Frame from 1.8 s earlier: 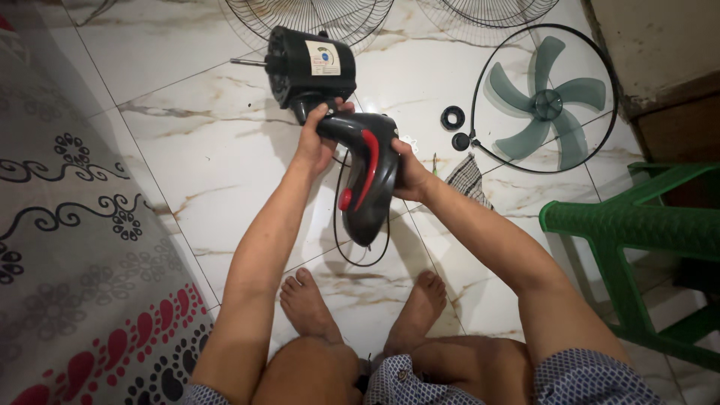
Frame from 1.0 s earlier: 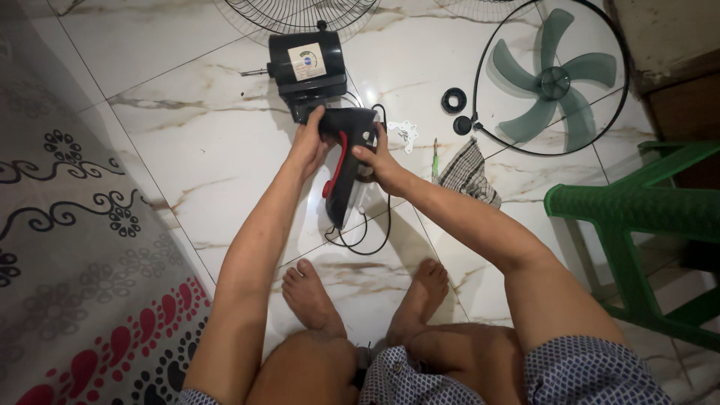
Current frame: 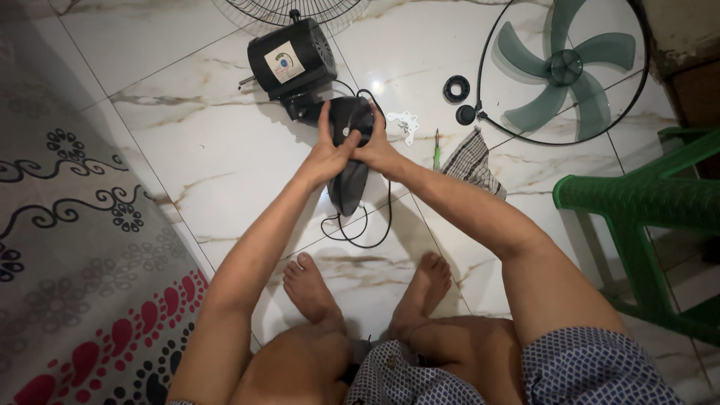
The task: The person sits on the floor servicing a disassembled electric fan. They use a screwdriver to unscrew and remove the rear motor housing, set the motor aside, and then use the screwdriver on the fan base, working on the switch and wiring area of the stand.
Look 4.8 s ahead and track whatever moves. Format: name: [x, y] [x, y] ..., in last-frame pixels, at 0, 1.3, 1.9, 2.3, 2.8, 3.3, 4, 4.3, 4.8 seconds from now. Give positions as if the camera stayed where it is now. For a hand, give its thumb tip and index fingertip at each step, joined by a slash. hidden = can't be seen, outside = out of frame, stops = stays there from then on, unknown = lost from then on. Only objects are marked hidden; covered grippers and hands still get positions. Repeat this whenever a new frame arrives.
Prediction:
black fan motor and base assembly: [330, 111] [319, 110] [321, 109] [319, 107] [318, 106] [319, 105] [310, 111] stops
silver metal mounting bracket: [404, 124] [404, 124] [404, 124] [407, 106] [409, 99] [410, 99] [411, 100] [390, 139] [363, 100]
left hand: [356, 130]/[323, 98] [337, 141]/[310, 97] [335, 144]/[307, 101] [335, 144]/[305, 102] [334, 144]/[305, 102] [335, 145]/[305, 102] [333, 140]/[310, 96] [330, 141]/[317, 98] [328, 142]/[318, 99]
right hand: [338, 148]/[369, 98] [388, 118]/[388, 111] [409, 114]/[411, 98] [407, 115]/[417, 93] [407, 113]/[415, 87] [398, 100]/[391, 84] [395, 83]/[387, 74] [369, 127]/[352, 124] [366, 98]/[354, 93]

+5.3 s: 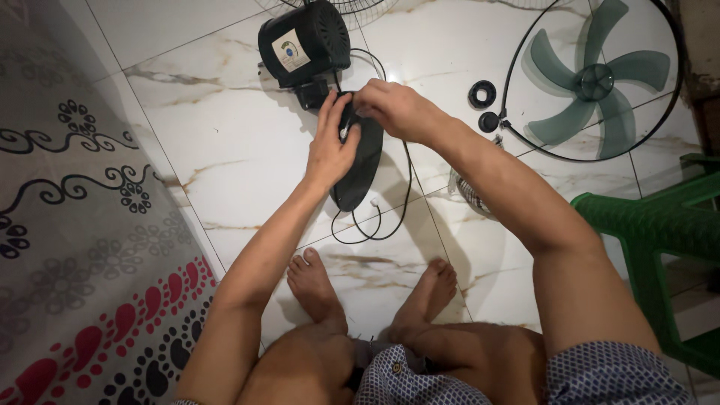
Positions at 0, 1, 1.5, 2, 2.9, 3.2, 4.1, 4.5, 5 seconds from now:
silver metal mounting bracket: [353, 113] [367, 97] stops
right hand: [366, 114]/[357, 105] [378, 106]/[372, 86] [371, 110]/[375, 87] [372, 103]/[374, 82] [371, 107]/[369, 94] [371, 109]/[369, 94] [384, 111]/[382, 104] [385, 78]/[393, 63] [370, 105]/[374, 92]

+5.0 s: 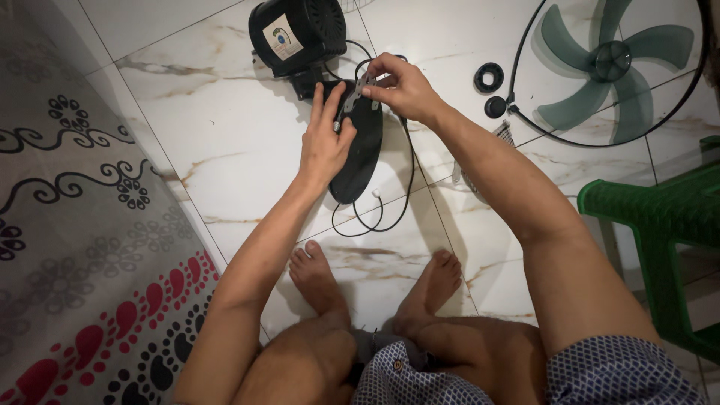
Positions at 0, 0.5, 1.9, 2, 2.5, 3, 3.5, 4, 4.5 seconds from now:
right hand: [367, 92]/[371, 78] [366, 95]/[371, 78] [429, 109]/[430, 105] [427, 111]/[429, 107] [412, 88]/[415, 84] [365, 117]/[364, 110] [357, 112]/[354, 106] stops

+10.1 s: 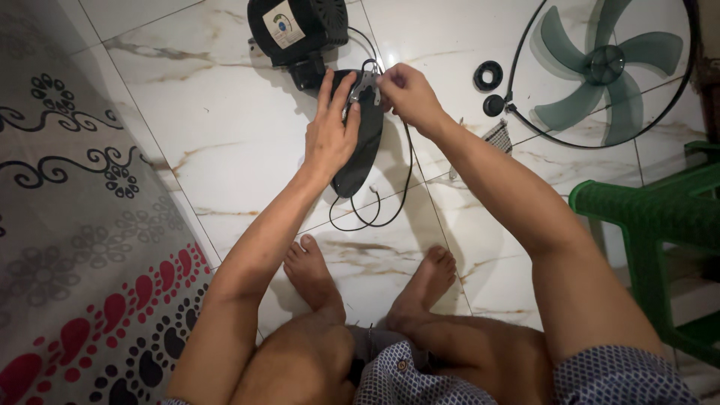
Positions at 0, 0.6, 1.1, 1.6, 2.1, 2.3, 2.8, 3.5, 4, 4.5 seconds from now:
green-handled screwdriver: hidden hidden [454, 114] [397, 113] [392, 112] [393, 113] [382, 107] [378, 102] stops
right hand: [379, 80]/[382, 87] [450, 141]/[461, 141] [443, 127]/[454, 119] [407, 119]/[406, 106] [403, 116]/[402, 105] [402, 119]/[398, 105] [393, 99]/[392, 110] [405, 119]/[387, 102] [392, 100]/[383, 113] [396, 116]/[395, 104]

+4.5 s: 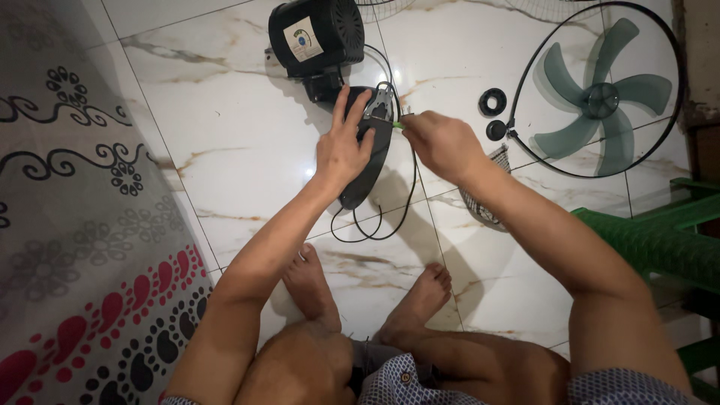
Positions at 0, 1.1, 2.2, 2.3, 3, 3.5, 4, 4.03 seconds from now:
right hand: [407, 137]/[407, 125] [409, 139]/[398, 119] [404, 134]/[398, 118] [411, 142]/[394, 122] [396, 119]/[389, 122] [412, 136]/[396, 116] [386, 128]/[384, 122] [386, 126]/[383, 122]

